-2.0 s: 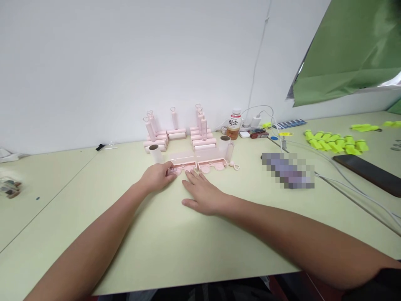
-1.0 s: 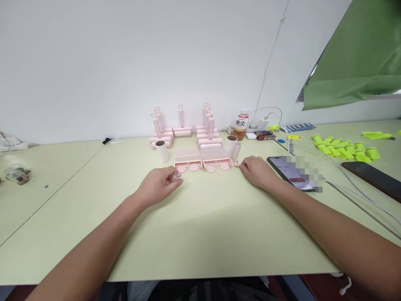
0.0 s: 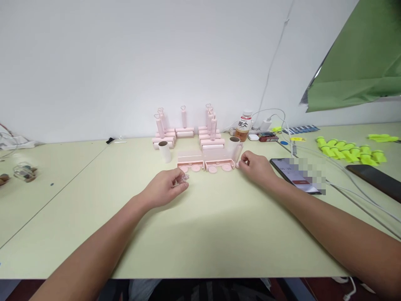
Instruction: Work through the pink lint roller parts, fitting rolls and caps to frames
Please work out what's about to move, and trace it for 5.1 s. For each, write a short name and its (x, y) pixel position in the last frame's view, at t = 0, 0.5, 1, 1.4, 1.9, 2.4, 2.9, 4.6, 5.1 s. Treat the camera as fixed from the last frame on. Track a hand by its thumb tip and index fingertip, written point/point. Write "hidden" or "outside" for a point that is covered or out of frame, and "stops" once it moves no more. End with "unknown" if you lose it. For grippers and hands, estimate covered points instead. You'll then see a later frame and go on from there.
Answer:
clear handle tube: (182, 179) (184, 180) (194, 174) (191, 181) (153, 160) (160, 154) (164, 154) (171, 155) (171, 155)
pink cap with hanging loop: (239, 164) (240, 162) (208, 184) (210, 196) (193, 168) (175, 153) (176, 161) hidden hidden
translucent roller cover: (185, 135) (185, 135) (185, 135) (185, 135) (185, 135) (185, 135) (185, 135) (185, 135) (173, 109)
pink roller frame: (185, 130) (185, 130) (185, 130) (185, 130) (185, 130) (185, 130) (185, 130) (185, 130) (178, 102)
clear handle tube: (184, 120) (184, 120) (184, 120) (184, 120) (184, 120) (184, 120) (184, 120) (186, 121) (189, 90)
pink cap with hanging loop: (183, 109) (183, 109) (183, 109) (183, 109) (183, 109) (183, 109) (183, 109) (185, 109) (207, 65)
left hand: (186, 185)/(179, 187) (192, 185)/(186, 186) (196, 169)/(198, 172) (195, 171)/(200, 184) (162, 160)/(156, 167) (167, 157)/(164, 159) (171, 159)/(169, 157) (168, 169)/(170, 149) (151, 131)/(147, 125)
right hand: (242, 163)/(242, 163) (246, 162)/(246, 164) (207, 181)/(208, 196) (209, 193)/(215, 210) (191, 171)/(202, 172) (175, 157)/(178, 155) (176, 160)/(178, 161) (177, 123)/(179, 119) (194, 93)/(188, 76)

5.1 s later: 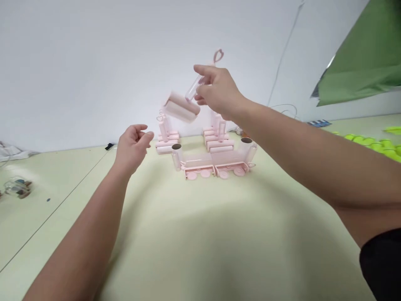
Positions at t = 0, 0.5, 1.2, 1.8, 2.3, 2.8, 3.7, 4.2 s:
translucent roller cover: (180, 110) (212, 141) (250, 177) (245, 177) (245, 177) (245, 177) (233, 180) (233, 176)
white lint roll: (181, 107) (246, 156) (276, 142) (257, 154) (223, 199) (236, 227) (226, 212) (227, 213)
pink roller frame: (185, 102) (258, 155) (287, 144) (266, 153) (239, 193) (246, 232) (239, 215) (240, 217)
clear handle tube: (195, 88) (287, 147) (311, 146) (292, 155) (256, 210) (259, 211) (264, 212) (265, 213)
pink cap with hanging loop: (217, 58) (323, 145) (342, 147) (320, 155) hidden hidden (286, 215) (286, 215)
right hand: (202, 91)/(195, 72) (274, 150)/(271, 144) (299, 144)/(298, 137) (277, 154)/(274, 146) (280, 218)/(273, 189) (264, 242)/(256, 241) (249, 185)/(238, 179) (246, 181)/(237, 174)

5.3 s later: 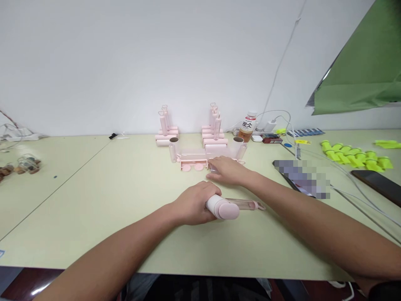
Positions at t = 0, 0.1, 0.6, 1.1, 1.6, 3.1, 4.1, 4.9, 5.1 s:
white lint roll: (214, 204) (214, 204) (215, 204) (214, 205) (215, 205) (213, 198) (211, 200) (198, 178) (203, 180)
pink roller frame: (228, 211) (228, 211) (229, 212) (229, 212) (228, 213) (227, 200) (236, 205) (225, 187) (225, 187)
round pink end cap: hidden hidden hidden hidden hidden hidden (222, 202) (180, 213) (180, 213)
left hand: (220, 218)/(220, 201) (220, 218)/(220, 201) (222, 218)/(220, 203) (221, 219)/(220, 203) (220, 218)/(221, 201) (223, 208)/(218, 197) (224, 208)/(221, 203) (204, 187)/(199, 177) (205, 188)/(202, 176)
right hand: (208, 176)/(210, 170) (208, 176)/(209, 169) (212, 178)/(208, 165) (214, 174)/(209, 164) (243, 166)/(237, 163) (225, 207)/(222, 199) (237, 206)/(238, 208) (224, 198)/(222, 196) (226, 198)/(223, 196)

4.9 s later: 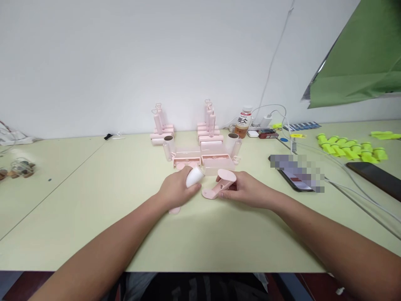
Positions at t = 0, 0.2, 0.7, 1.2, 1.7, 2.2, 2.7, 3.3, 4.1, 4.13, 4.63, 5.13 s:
white lint roll: (194, 176) (199, 178) (196, 181) (195, 183) (196, 186) (187, 179) (201, 157) (248, 158) stops
pink roller frame: (220, 184) (220, 184) (225, 192) (227, 198) (229, 199) (233, 186) (232, 208) (231, 218) (240, 220) (239, 217) (240, 190) (240, 188)
round pink end cap: (175, 210) (175, 210) (175, 210) (175, 210) (175, 210) (175, 210) (175, 210) (175, 210) (212, 192) (212, 192) hidden hidden
round pink end cap: hidden hidden (210, 182) (209, 188) (213, 189) (210, 191) (210, 191) (210, 191) (210, 191) (213, 191) hidden hidden
left hand: (200, 185)/(195, 175) (201, 186)/(198, 174) (198, 186)/(198, 178) (196, 187)/(197, 180) (197, 187)/(198, 183) (186, 181)/(187, 170) (205, 159)/(202, 146) (250, 160)/(250, 147) (209, 202)/(210, 190) (211, 200)/(212, 190) (236, 192)/(232, 194) (238, 183)/(232, 187)
right hand: (219, 195)/(218, 193) (221, 195)/(219, 194) (224, 198)/(210, 186) (225, 203)/(212, 193) (226, 200)/(214, 192) (233, 190)/(225, 186) (228, 217)/(214, 208) (222, 225)/(206, 215) (234, 236)/(237, 226) (234, 234)/(239, 224) (231, 208)/(227, 201) (230, 202)/(240, 206)

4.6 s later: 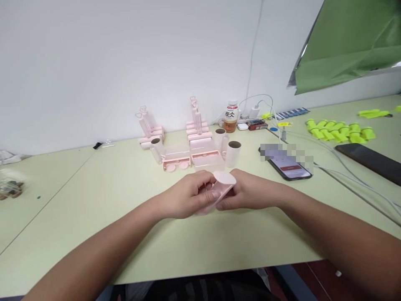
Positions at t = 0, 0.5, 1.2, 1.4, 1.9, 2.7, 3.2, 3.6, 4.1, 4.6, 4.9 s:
pink roller frame: (216, 191) (215, 190) (207, 166) (210, 177) (217, 185) (212, 181) stops
clear handle tube: hidden hidden (212, 223) (212, 224) (211, 235) (208, 207) (194, 185) (186, 189) (192, 192) (241, 164) (239, 163)
pink cap with hanging loop: hidden hidden hidden hidden hidden hidden (219, 193) (212, 199) (221, 194) (255, 149) (248, 153)
round pink end cap: hidden hidden (202, 195) (201, 195) hidden hidden hidden (208, 186) stops
round pink end cap: hidden hidden (210, 187) (211, 187) (216, 191) hidden hidden (221, 184) stops
left hand: (221, 191)/(219, 193) (222, 182)/(219, 186) (203, 168)/(199, 172) (203, 176)/(200, 177) (210, 185)/(206, 185) (210, 188)/(208, 186) (177, 170)/(177, 179) (201, 185)/(198, 194) (208, 203)/(201, 207) (209, 195)/(206, 183) (201, 194)/(202, 180)
right hand: (219, 207)/(215, 200) (216, 202)/(228, 204) (212, 229)/(219, 221) (212, 234)/(217, 219) (210, 245)/(214, 226) (204, 212)/(204, 201) (206, 202)/(214, 204) (202, 211)/(213, 213) (212, 205)/(212, 202) (239, 153)/(245, 155) (236, 158)/(243, 158)

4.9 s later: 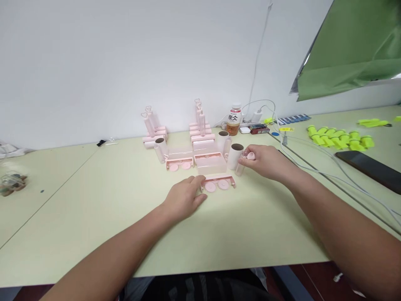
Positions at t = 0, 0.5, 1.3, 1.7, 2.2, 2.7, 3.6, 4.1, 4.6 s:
pink cap with hanging loop: (251, 156) (263, 139) (248, 164) (247, 166) (248, 168) (246, 168) (243, 167) stops
assembled pink lint roller: (202, 133) (202, 133) (202, 133) (202, 133) (202, 133) (202, 133) (202, 133) (201, 130) (197, 104)
left hand: (203, 194)/(204, 181) (205, 194)/(205, 188) (208, 192)/(204, 187) (207, 188)/(204, 187) (202, 180)/(199, 173) (153, 121)/(155, 118) (203, 116)/(197, 109) (199, 117)/(199, 112) (197, 68)/(200, 72)
right hand: (239, 160)/(245, 160) (257, 144)/(260, 150) (243, 174)/(243, 171) (240, 175)/(239, 169) (247, 173)/(256, 172) (239, 190)/(254, 191) (229, 202)/(236, 200) (228, 203)/(228, 200) (221, 138)/(221, 131)

